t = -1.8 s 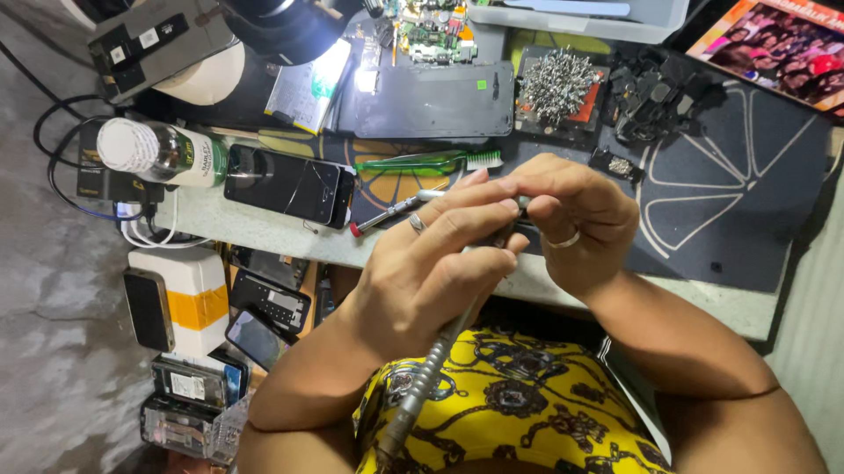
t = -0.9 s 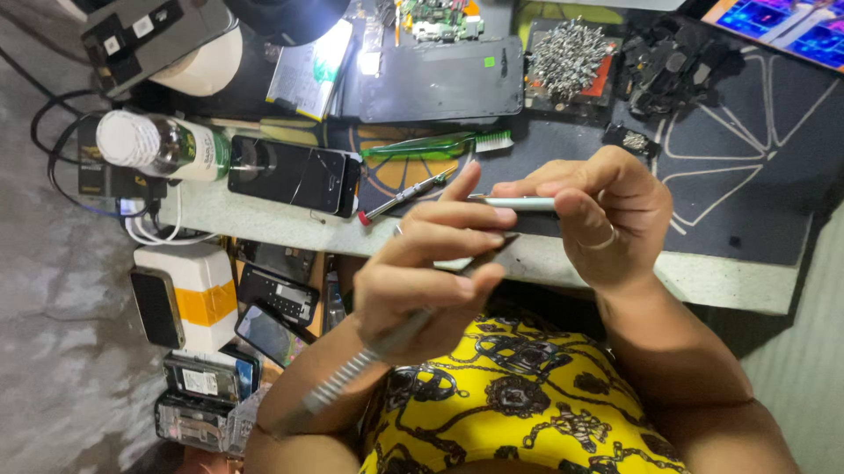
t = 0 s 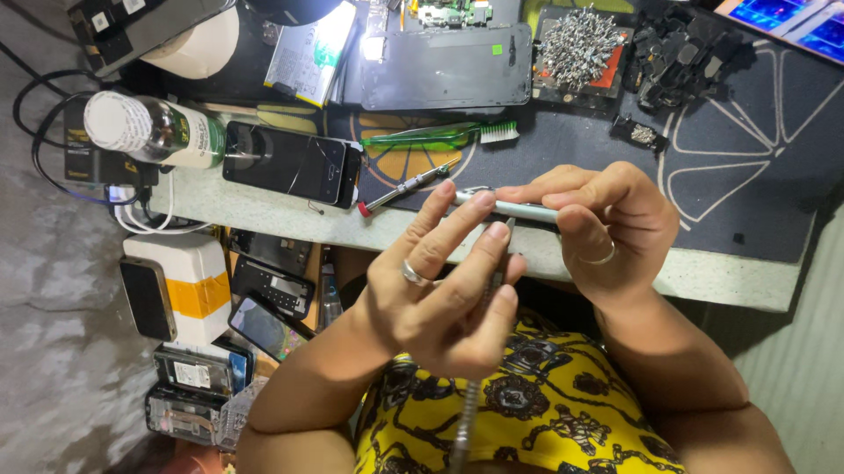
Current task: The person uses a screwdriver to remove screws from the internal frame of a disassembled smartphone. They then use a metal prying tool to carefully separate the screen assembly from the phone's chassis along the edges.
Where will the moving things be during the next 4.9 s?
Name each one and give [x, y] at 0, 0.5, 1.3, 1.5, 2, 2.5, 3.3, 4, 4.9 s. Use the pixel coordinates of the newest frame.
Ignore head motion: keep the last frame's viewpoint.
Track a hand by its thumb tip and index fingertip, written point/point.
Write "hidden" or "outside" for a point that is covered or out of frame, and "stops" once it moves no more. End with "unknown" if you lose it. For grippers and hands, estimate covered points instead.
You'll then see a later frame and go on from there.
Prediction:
pale green smartphone with back cover removed: [522, 212] [525, 213] [548, 233] [545, 214] [539, 218] [526, 213] [525, 211] [530, 215] [529, 221]
metal prying tool with ribbed handle: [480, 345] [475, 344] [477, 362] [463, 345] [407, 334] [426, 343] [499, 339] [479, 335] [476, 330]
left hand: [517, 252]/[506, 288] [521, 260]/[499, 279] [540, 270]/[531, 264] [541, 274]/[536, 265] [515, 282]/[495, 285] [506, 274]/[487, 265] [517, 240]/[517, 281] [523, 239]/[508, 276] [517, 240]/[504, 279]
right hand: [571, 214]/[569, 211] [574, 218]/[573, 212] [553, 232]/[547, 211] [566, 215]/[561, 207] [557, 218]/[556, 209] [559, 213]/[559, 207] [557, 218]/[556, 209] [564, 222]/[560, 213] [568, 228]/[561, 226]

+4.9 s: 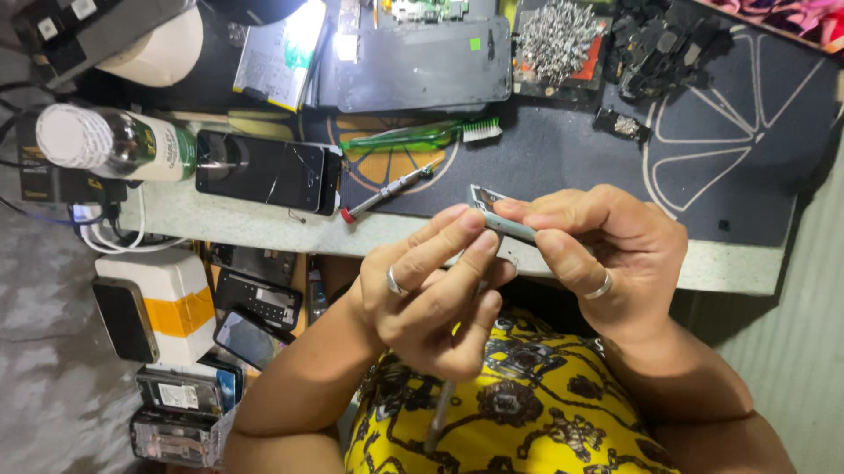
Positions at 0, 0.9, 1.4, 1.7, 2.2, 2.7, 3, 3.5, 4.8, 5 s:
pale green smartphone with back cover removed: [510, 228] [510, 242] [481, 256] [483, 261] [486, 256] [541, 262] [552, 263] [570, 252] [584, 186] [581, 188]
metal prying tool with ribbed handle: [460, 345] [408, 379] [386, 377] [384, 383] [372, 330] [380, 203] [395, 196] [439, 245] [467, 325] [425, 304]
left hand: [498, 249]/[486, 293] [478, 290]/[450, 312] [439, 319]/[409, 334] [440, 314]/[409, 332] [432, 271]/[386, 280] [457, 185]/[429, 174] [460, 184]/[439, 177] [498, 202]/[480, 199] [494, 255]/[478, 273] [451, 222]/[435, 239]
right hand: [550, 234]/[543, 231] [531, 313]/[521, 250] [500, 322]/[487, 291] [524, 329]/[491, 281] [515, 304]/[461, 232] [555, 219]/[507, 168] [549, 223]/[516, 167] [552, 205]/[553, 146] [518, 207]/[539, 168] [517, 206]/[534, 170]

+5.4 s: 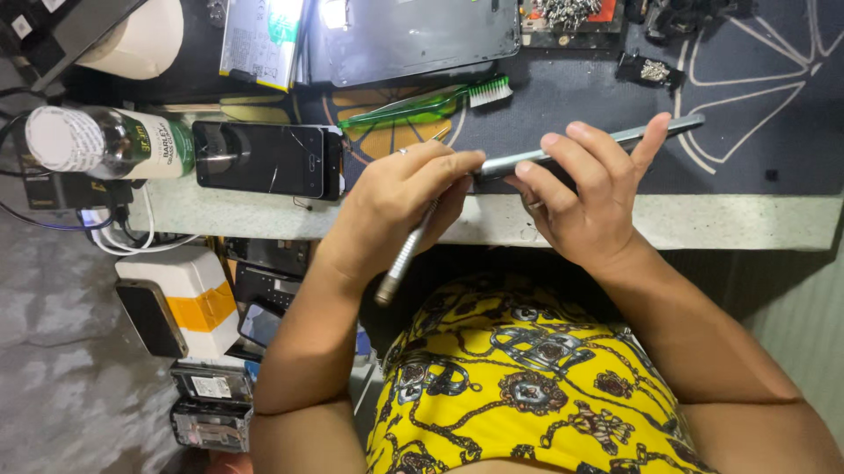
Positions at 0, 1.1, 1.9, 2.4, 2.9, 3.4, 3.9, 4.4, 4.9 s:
pale green smartphone with back cover removed: [587, 146] [577, 153] [571, 96] [544, 85] [551, 76] [563, 77] [566, 74] [581, 69] [570, 64]
metal prying tool with ribbed handle: [417, 234] [423, 254] [436, 301] [419, 278] [414, 269] [508, 253] [549, 263] [571, 283] [556, 253]
left hand: [463, 179]/[480, 152] [454, 203]/[474, 166] [461, 216]/[461, 190] [456, 213]/[449, 192] [503, 179]/[486, 169] [533, 182]/[549, 160] [564, 181]/[566, 148] [578, 182]/[582, 141] [560, 160]/[568, 136]
right hand: [523, 182]/[528, 168] [555, 170]/[643, 142] [512, 177]/outside [498, 170]/outside [493, 166]/outside [504, 142]/[655, 12] [517, 130]/[647, 30] [511, 141]/[638, 37] [517, 119]/[625, 37]

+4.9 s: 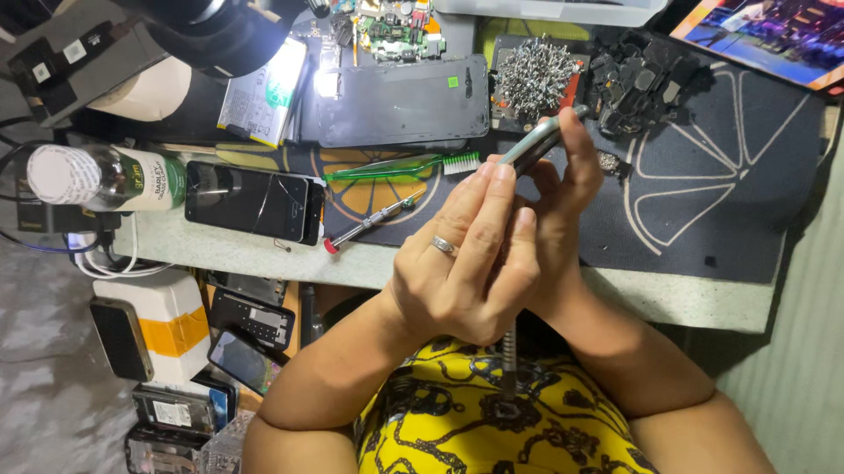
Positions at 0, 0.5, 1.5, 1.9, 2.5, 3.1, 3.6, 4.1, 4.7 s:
pale green smartphone with back cover removed: [530, 150] [533, 141] [528, 150] [522, 145] [509, 138] [501, 132] [500, 131] [500, 130] [620, 132]
metal prying tool with ribbed handle: [509, 300] [516, 278] [494, 309] [524, 291] [485, 280] [516, 273] [525, 279] [457, 251] [363, 192]
left hand: [514, 226]/[520, 209] [515, 209]/[523, 187] [519, 237]/[521, 207] [522, 217]/[525, 199] [498, 190]/[494, 174] [494, 175]/[497, 166] [509, 171]/[491, 181] [487, 162]/[471, 161] [380, 180]/[340, 176]
right hand: [489, 188]/[569, 136] [500, 184]/[544, 138] [476, 208]/[547, 148] [499, 184]/[541, 139] [474, 186]/[531, 125] [478, 172]/[519, 116] [465, 170]/[488, 130] [464, 184]/[487, 132] [571, 188]/[704, 67]

